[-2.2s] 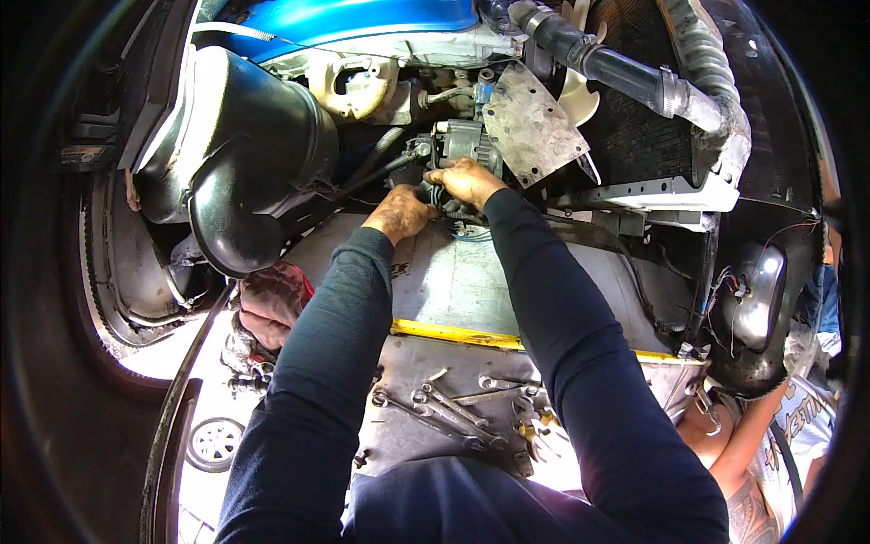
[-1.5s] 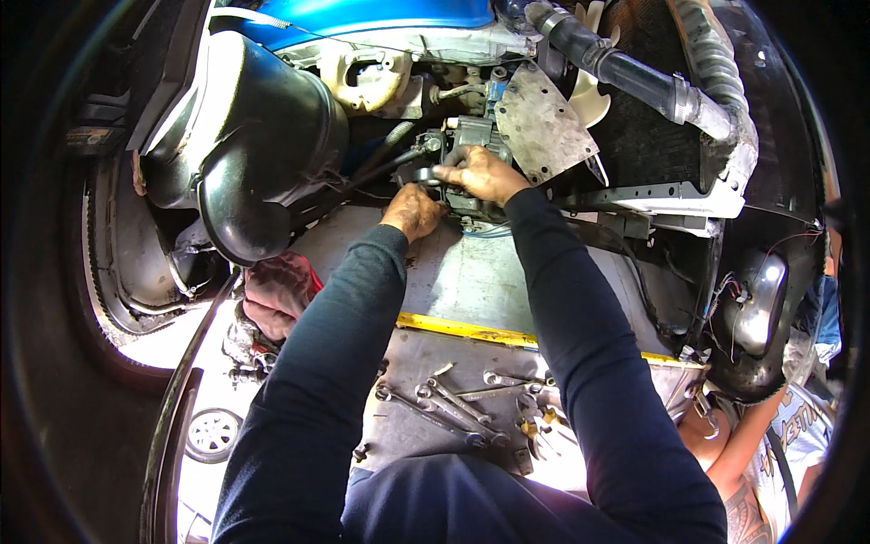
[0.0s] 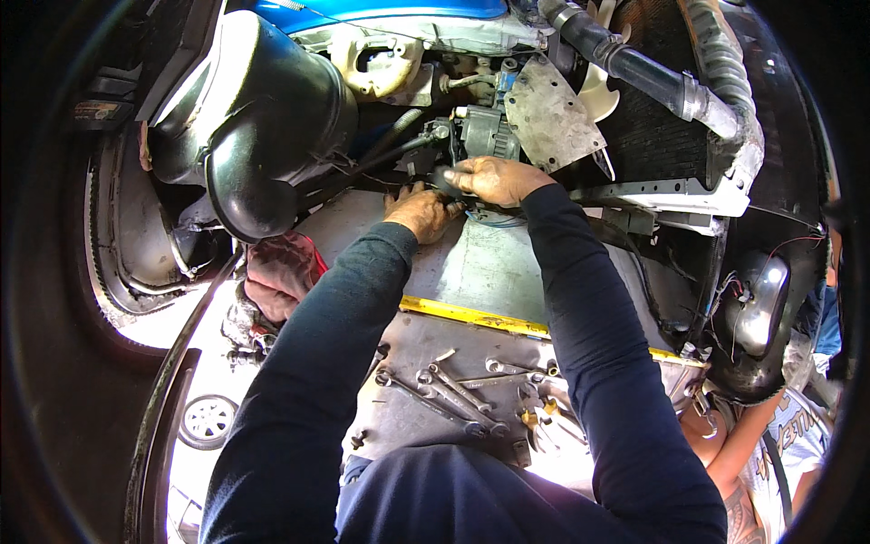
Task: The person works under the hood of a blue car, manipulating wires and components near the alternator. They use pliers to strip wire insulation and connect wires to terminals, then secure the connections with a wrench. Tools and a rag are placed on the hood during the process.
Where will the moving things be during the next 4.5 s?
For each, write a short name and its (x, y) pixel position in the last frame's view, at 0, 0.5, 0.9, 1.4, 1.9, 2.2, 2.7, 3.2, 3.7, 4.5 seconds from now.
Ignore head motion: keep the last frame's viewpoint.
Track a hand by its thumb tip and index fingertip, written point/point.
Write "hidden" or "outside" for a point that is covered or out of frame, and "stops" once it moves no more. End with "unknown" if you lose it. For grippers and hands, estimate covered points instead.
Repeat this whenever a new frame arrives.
black electrical tape roll: (444, 178) (443, 170) (435, 182) (434, 181) (433, 181) (422, 171) (453, 178) (414, 172) (449, 174) hidden
blue and black alternator wires: (465, 207) (459, 203) (459, 204) (455, 203) (456, 204) (454, 202) (452, 206) (450, 202) stops
left hand: (460, 208)/(448, 194) (440, 205)/(440, 192) (447, 201)/(430, 197) (439, 199)/(433, 192) (438, 197)/(427, 190) (437, 199)/(419, 196) (432, 197)/(422, 190) (429, 190)/(405, 192) (434, 195)/(421, 192) (439, 196)/(420, 193)
right hand: (447, 177)/(455, 175) (440, 172)/(462, 167) (445, 176)/(453, 172) (448, 175)/(456, 172) (447, 176)/(454, 174) (430, 176)/(454, 168) (449, 179)/(457, 173) (431, 178)/(438, 172) (450, 171)/(459, 173) (420, 185)/(441, 175)

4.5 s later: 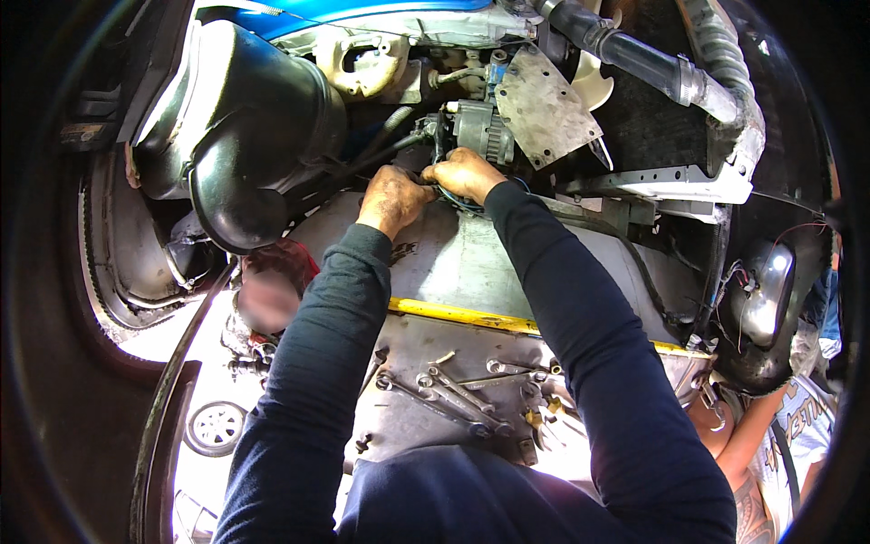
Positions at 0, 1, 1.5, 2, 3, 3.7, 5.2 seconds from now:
black electrical tape roll: hidden hidden (408, 359) (429, 393) stops
blue and black alternator wires: (444, 194) (436, 166) (451, 191) (447, 191) (457, 161) (467, 163) (471, 169)
left hand: (434, 193)/(415, 192) (433, 164)/(422, 169) (443, 156)/(436, 166) (440, 164)/(424, 165) (432, 166)/(427, 170) (447, 164)/(446, 174) (465, 185)/(460, 183)
right hand: (414, 183)/(435, 172) (435, 195)/(448, 172) (408, 381)/(401, 329) (504, 239)/(505, 212) (487, 176)/(491, 169) (483, 181)/(496, 162) (469, 202)/(487, 200)

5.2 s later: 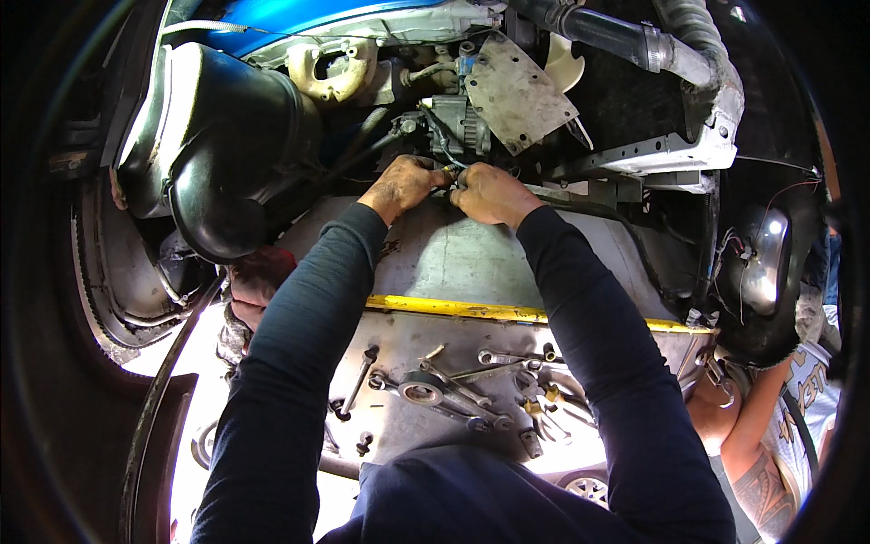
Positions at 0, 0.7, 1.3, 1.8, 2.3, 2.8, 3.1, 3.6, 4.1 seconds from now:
yellow-handled cutting pliers: (555, 394) (555, 394) (555, 394) (552, 387) (563, 368) (463, 194) stops
blue and black alternator wires: (450, 163) (446, 163) (445, 157) (441, 156) stops
left hand: (445, 179)/(441, 178) (442, 174)/(442, 170) (407, 190)/(424, 188) (398, 178)/(423, 171) (400, 175)/(409, 171) (417, 191)/(417, 165) stops
right hand: (451, 196)/(469, 192) (437, 209)/(451, 210) (581, 264)/(585, 241) (544, 434)/(572, 407) (566, 397)/(587, 384) (481, 216)/(485, 212) (481, 212)/(486, 201) (465, 211)/(479, 199) (467, 210)/(480, 198)

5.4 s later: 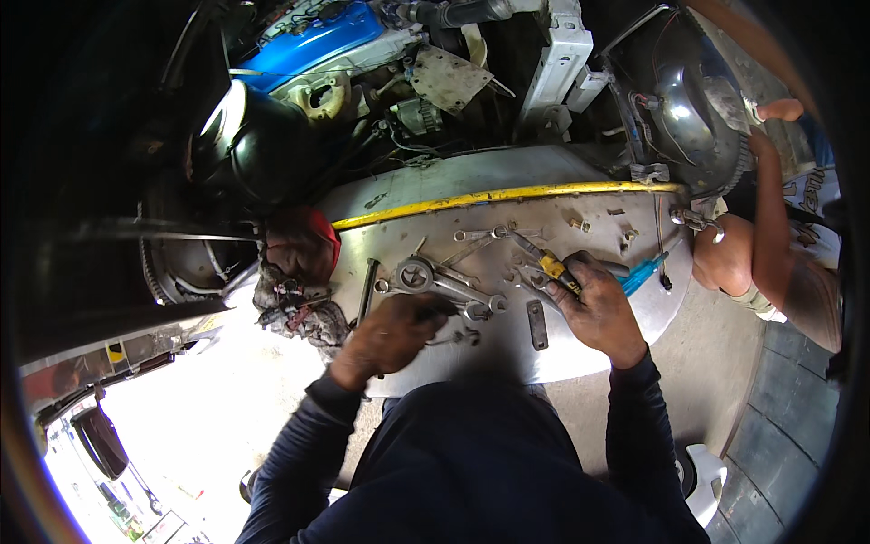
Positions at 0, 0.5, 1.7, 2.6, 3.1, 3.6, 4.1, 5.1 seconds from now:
yellow-handled cutting pliers: (551, 265) (554, 294) (479, 215) (439, 143) (440, 141) (442, 141) (438, 139) (435, 149)
short wire piece with terminal: (442, 339) (422, 337) stops
blue and black alternator wires: (404, 147) (404, 147) (408, 153) (417, 150) (417, 149) (417, 135) (418, 144) (413, 141)
left hand: (444, 316)/(451, 311) (384, 202)/(381, 189) (396, 137)/(405, 142) (405, 139)/(408, 143) (406, 139)/(410, 141) (417, 135)/(406, 129) (410, 139)/(410, 140) (425, 137)/(411, 147)
right hand: (554, 288)/(565, 273) (550, 315)/(562, 299) (499, 228)/(501, 209) (441, 157)/(450, 148) (444, 158)/(454, 151) (442, 154)/(454, 144) (441, 155)/(450, 143) (434, 157)/(444, 153)

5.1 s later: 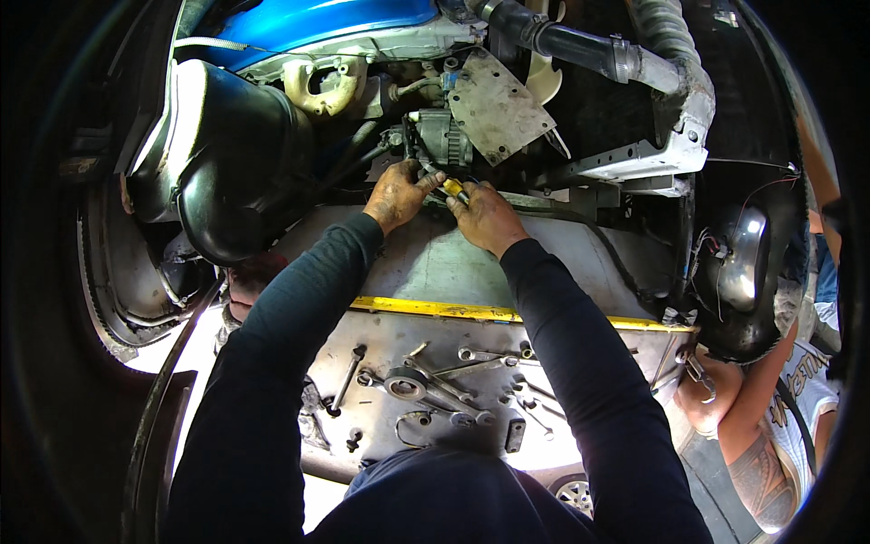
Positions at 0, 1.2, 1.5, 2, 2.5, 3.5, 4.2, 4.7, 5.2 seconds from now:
yellow-handled cutting pliers: (453, 188) (540, 384) (489, 418) (467, 394) (466, 431) hidden (465, 433) stops
red and black gas soldering iron: hidden hidden hidden (267, 353) (267, 353) (267, 316) (398, 477) (379, 442) (383, 449)
bundle of solder wire: hidden hidden hidden hidden hidden (221, 375) (294, 480) (348, 242) (356, 195)
blue and black alternator wires: (428, 170) (409, 187) stops
left hand: (446, 175)/(423, 176) (383, 192)/(378, 166) (317, 388)/(304, 356) (279, 422)/(266, 406) (270, 434)/(261, 425) (241, 399)/(235, 383) (296, 483)/(297, 471) (363, 238)/(374, 232) (368, 207)/(380, 172)
right hand: (450, 201)/(462, 193) (541, 416)/(555, 399) (502, 449)/(509, 435) (470, 431)/(479, 414) (463, 464)/(466, 453) (283, 325)/(281, 297) (411, 497)/(404, 479) (379, 438)/(381, 452) (373, 443)/(391, 464)

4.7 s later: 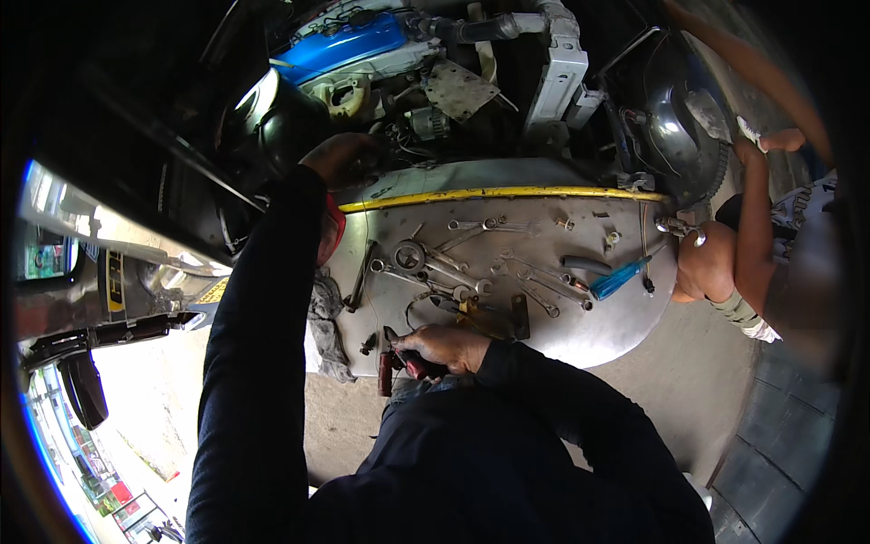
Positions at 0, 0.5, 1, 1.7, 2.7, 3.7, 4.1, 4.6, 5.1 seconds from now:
red and black gas soldering iron: (396, 359) (402, 378) (401, 378) (402, 383) (362, 356) (321, 357) (313, 363) stops
bundle of solder wire: (364, 169) (370, 154) (371, 143) (371, 144) hidden (474, 154) (447, 157) (437, 161) (435, 160)
left hand: (374, 165)/(381, 162) (379, 162)/(385, 138) (380, 148)/(388, 132) (382, 151)/(387, 135) (370, 394)/(374, 355) (300, 340)/(305, 345) (297, 341)/(303, 352) (294, 347)/(300, 359) (294, 344)/(300, 359)
right hand: (393, 344)/(396, 363) (389, 358)/(408, 386) (389, 359)/(409, 391) (405, 383)/(397, 377) (374, 390)/(376, 391) (445, 128)/(440, 137) (425, 133)/(422, 140) (419, 140)/(413, 145) (416, 138)/(411, 143)

